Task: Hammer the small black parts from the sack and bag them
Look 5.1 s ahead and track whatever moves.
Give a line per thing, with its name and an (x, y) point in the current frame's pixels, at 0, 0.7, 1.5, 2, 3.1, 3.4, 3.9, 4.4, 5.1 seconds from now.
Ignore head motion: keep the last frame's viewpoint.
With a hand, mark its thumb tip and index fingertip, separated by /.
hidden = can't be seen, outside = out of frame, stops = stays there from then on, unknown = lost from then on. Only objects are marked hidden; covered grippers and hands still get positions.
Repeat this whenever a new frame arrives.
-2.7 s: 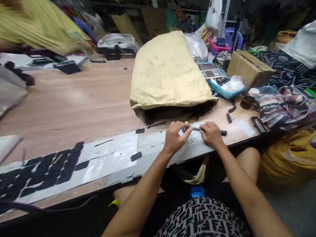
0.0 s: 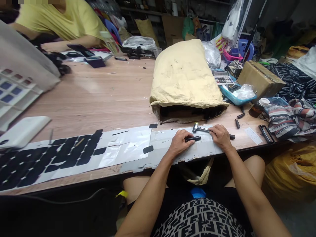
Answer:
small metal hammer with black grip: (212, 132) (211, 132) (211, 132) (212, 133) (216, 133) (217, 139) (211, 142) (213, 132) (212, 131)
small black oblong part: (193, 139) (199, 171) hidden hidden hidden hidden hidden hidden hidden
small black oblong part: hidden hidden hidden hidden (195, 138) (195, 137) (192, 137) (194, 139) (192, 171)
left hand: (194, 141)/(193, 137) (199, 172)/(199, 170) (196, 126)/(194, 128) (194, 115)/(192, 112) (195, 139)/(196, 136) (195, 138)/(196, 136) (195, 139)/(195, 138) (194, 142)/(194, 138) (197, 172)/(195, 174)
right hand: (211, 131)/(208, 130) (210, 132)/(208, 130) (210, 133)/(208, 130) (211, 133)/(208, 131) (216, 133)/(211, 130) (219, 140)/(213, 137) (212, 142)/(207, 139) (212, 130)/(209, 129) (211, 131)/(208, 129)

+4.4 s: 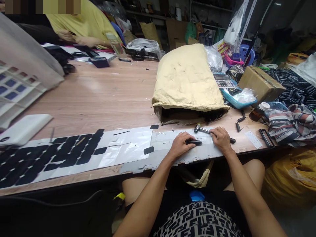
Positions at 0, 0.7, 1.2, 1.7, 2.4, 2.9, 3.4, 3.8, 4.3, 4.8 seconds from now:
small metal hammer with black grip: (213, 134) (212, 134) (213, 135) (213, 136) (213, 136) (218, 138) (213, 142) (215, 135) stops
small black oblong part: (194, 142) (191, 174) hidden hidden hidden hidden hidden hidden hidden hidden
small black oblong part: hidden hidden hidden hidden (195, 140) (196, 138) (193, 138) (195, 138) (197, 143) (189, 173)
left hand: (194, 144)/(195, 141) (196, 175)/(194, 177) (209, 157)/(208, 157) unknown
right hand: (213, 133)/(209, 131) (211, 134)/(209, 131) (212, 134)/(209, 132) (211, 135)/(209, 132) (212, 135)/(209, 132) (218, 138)/(213, 136) (213, 142)/(208, 140) (214, 134)/(210, 133) stops

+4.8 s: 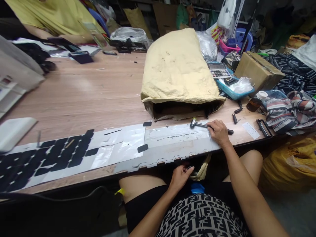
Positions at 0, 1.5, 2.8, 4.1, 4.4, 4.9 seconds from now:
small metal hammer with black grip: (211, 127) (211, 129) (208, 136) (211, 127) stops
left hand: (194, 167)/(191, 170) (192, 136)/(192, 132) (190, 134)/(190, 134) (194, 165)/(187, 175) (202, 163)/(201, 164) (181, 109)/(172, 110)
right hand: (210, 128)/(206, 125) (208, 128)/(207, 126) (207, 135)/(203, 133) (210, 128)/(207, 125) stops

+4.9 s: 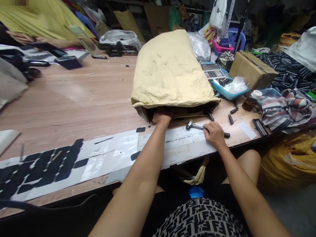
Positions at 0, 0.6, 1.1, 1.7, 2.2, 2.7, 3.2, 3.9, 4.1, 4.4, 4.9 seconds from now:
small metal hammer with black grip: (207, 130) (207, 130) (208, 130) (210, 138) (208, 133) (205, 128) stops
small black oblong part: hidden hidden hidden hidden hidden hidden hidden hidden (166, 116) (185, 137) (185, 137)
left hand: (175, 111)/(167, 113) (185, 142)/(183, 141) (188, 140)/(188, 137) (187, 139)/(189, 136) (187, 139)/(188, 137) (186, 145)/(186, 141) (192, 169)/(190, 170) (168, 116)/(169, 113) (170, 116)/(169, 114) (186, 139)/(187, 136) (186, 138)/(185, 136)
right hand: (205, 130)/(203, 128) (205, 130)/(203, 127) (206, 130)/(203, 127) (210, 138)/(205, 136) (206, 133)/(202, 131) (204, 127)/(201, 126) stops

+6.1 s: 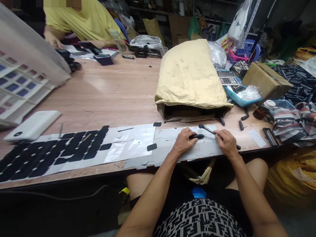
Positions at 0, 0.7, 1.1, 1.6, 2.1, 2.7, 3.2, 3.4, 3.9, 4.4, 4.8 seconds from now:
small metal hammer with black grip: (218, 135) (217, 131) (218, 131) (217, 134) (217, 135) (217, 135) (222, 138) (221, 141) (215, 140) (218, 133) (217, 132)
small black oblong part: (197, 136) (201, 162) hidden hidden hidden hidden hidden hidden hidden hidden hidden
small black oblong part: hidden hidden hidden hidden hidden (198, 137) (197, 136) (197, 136) (194, 135) (196, 132) (197, 174)
left hand: (197, 138)/(198, 135) (201, 164)/(202, 160) (198, 170)/(196, 171) (207, 124)/(207, 125) (218, 120)/(221, 119) (199, 139)/(199, 135) (197, 138)/(198, 136) (197, 138)/(198, 136) (197, 138)/(198, 136) (195, 135)/(196, 136) (196, 175)/(197, 178)
right hand: (217, 135)/(213, 132) (216, 132)/(213, 129) (216, 132)/(214, 129) (215, 133)/(213, 131) (215, 135)/(213, 132) (216, 134)/(213, 132) (222, 137)/(217, 134) (221, 140)/(216, 138) (215, 139)/(211, 137) (216, 132)/(213, 129) (215, 133)/(213, 129)

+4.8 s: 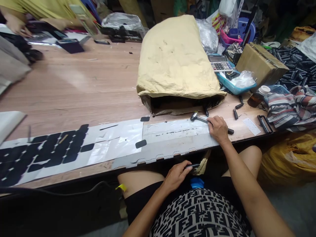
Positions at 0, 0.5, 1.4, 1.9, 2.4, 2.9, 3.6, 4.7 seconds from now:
small metal hammer with black grip: (211, 122) (211, 125) (211, 127) (212, 125) (213, 132) (208, 133) (212, 124) (211, 125)
small black oblong part: (206, 112) (206, 112) (193, 121) (189, 130) (190, 129) (187, 128) (190, 132) hidden
left hand: (192, 167)/(193, 169) (201, 157)/(200, 160) (194, 124)/(195, 121) (191, 132)/(190, 129) (190, 130)/(191, 128) (191, 130)/(190, 130) (190, 134)/(190, 130) (202, 158)/(203, 156)
right hand: (210, 123)/(207, 120) (209, 125)/(207, 122) (209, 126)/(207, 124) (210, 125)/(207, 123) (214, 132)/(209, 129) (208, 131)/(203, 129) (210, 123)/(207, 121) (209, 124)/(207, 121)

